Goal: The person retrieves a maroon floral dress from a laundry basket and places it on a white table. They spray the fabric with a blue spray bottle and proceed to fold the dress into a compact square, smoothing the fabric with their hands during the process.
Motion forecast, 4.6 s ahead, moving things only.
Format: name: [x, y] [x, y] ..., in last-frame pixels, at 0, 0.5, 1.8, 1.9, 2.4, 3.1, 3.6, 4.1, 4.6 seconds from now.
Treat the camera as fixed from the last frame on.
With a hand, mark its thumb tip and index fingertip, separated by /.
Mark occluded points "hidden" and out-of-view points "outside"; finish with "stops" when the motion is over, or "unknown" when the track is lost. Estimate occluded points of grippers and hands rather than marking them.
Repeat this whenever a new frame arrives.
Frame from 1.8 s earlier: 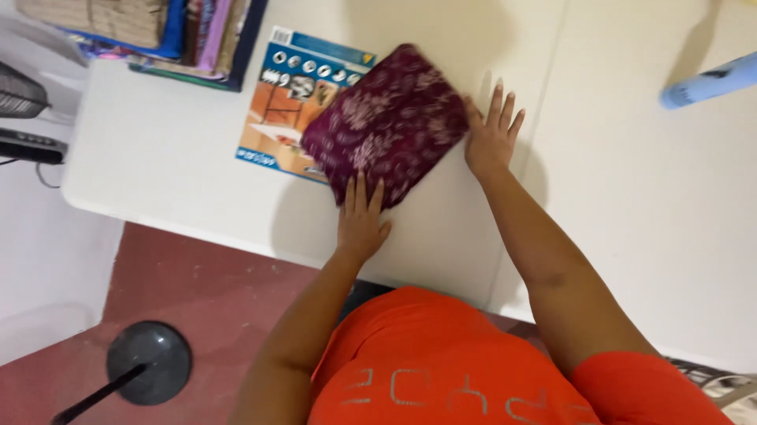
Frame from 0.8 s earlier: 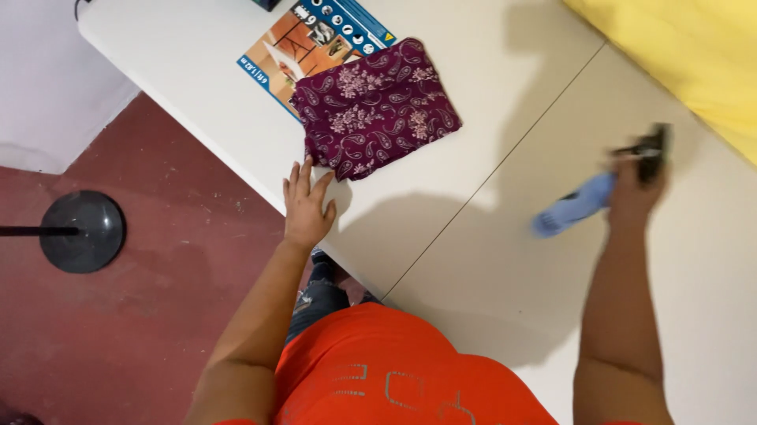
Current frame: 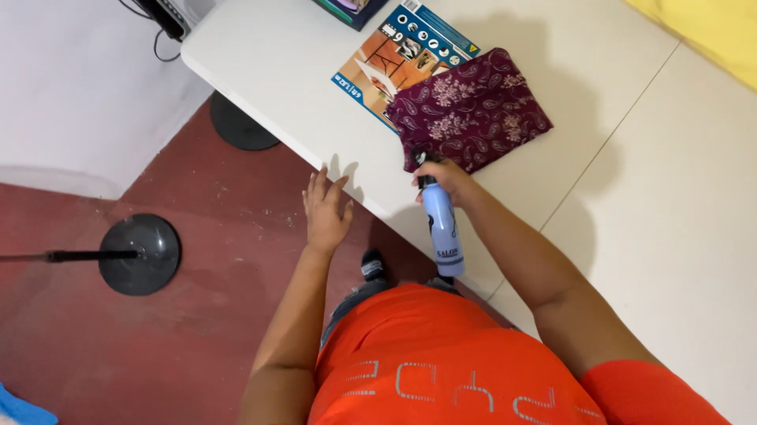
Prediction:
maroon floral dress: [467, 112] [467, 112] [467, 112] [467, 112] [467, 112] [494, 50] [465, 100] outside [454, 93]
blue spray bottle: [439, 216] [485, 156] outside outside outside outside stops
left hand: [352, 207]/[348, 179] [341, 210]/[339, 183] [447, 163]/[438, 101] [448, 162]/[437, 101] [449, 159]/[437, 98] [468, 130]/[437, 99] [457, 85]/[441, 92] [463, 15]/[470, 23] [384, 146]/[367, 141]
right hand: [417, 172]/[420, 178] [475, 105]/[482, 111] outside outside outside [504, 83]/[515, 81] [453, 124]/[469, 92] [507, 85]/[505, 59] [429, 182]/[421, 168]

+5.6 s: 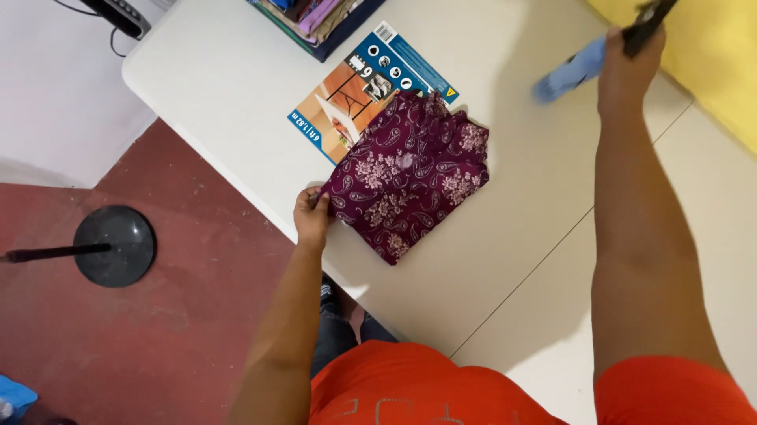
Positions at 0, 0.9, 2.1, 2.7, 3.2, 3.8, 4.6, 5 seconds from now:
maroon floral dress: [406, 175] [400, 176] [429, 186] [432, 182] [427, 181] [408, 174] [390, 224] outside
blue spray bottle: [595, 57] [407, 302] [574, 4] [573, 48] stops
left hand: [325, 195]/[324, 190] [339, 198]/[325, 186] [412, 154]/[406, 124] [412, 147]/[399, 137] [401, 147]/[391, 123] [350, 210]/[319, 204] [326, 224]/[324, 214] [265, 83]/[256, 52]
right hand: [617, 32]/[637, 18] [361, 277]/[376, 238] outside [507, 143]/[531, 156] [484, 167]/[504, 157] [464, 142]/[486, 135] [437, 184]/[453, 175] outside

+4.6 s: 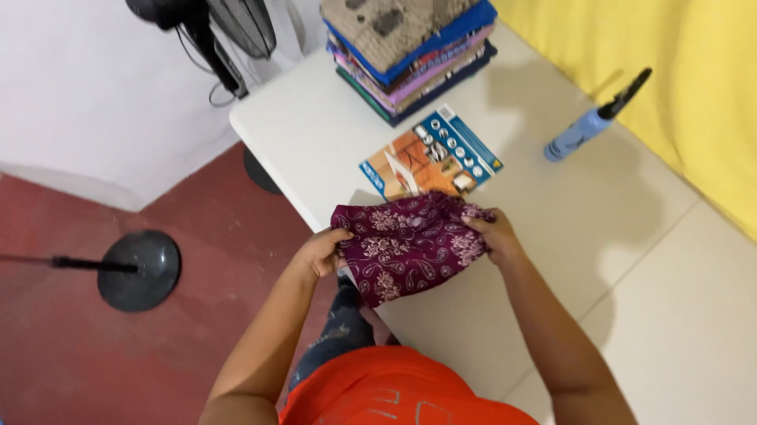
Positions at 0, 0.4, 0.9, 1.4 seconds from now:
maroon floral dress: [409, 246] [446, 51] [427, 61] [438, 55]
left hand: [353, 233]/[351, 227] [347, 96]/[346, 74] [371, 89]/[356, 89] [381, 98]/[334, 90]
right hand: [459, 217]/[473, 214] [536, 11]/outside [492, 30]/[512, 19] [514, 29]/outside

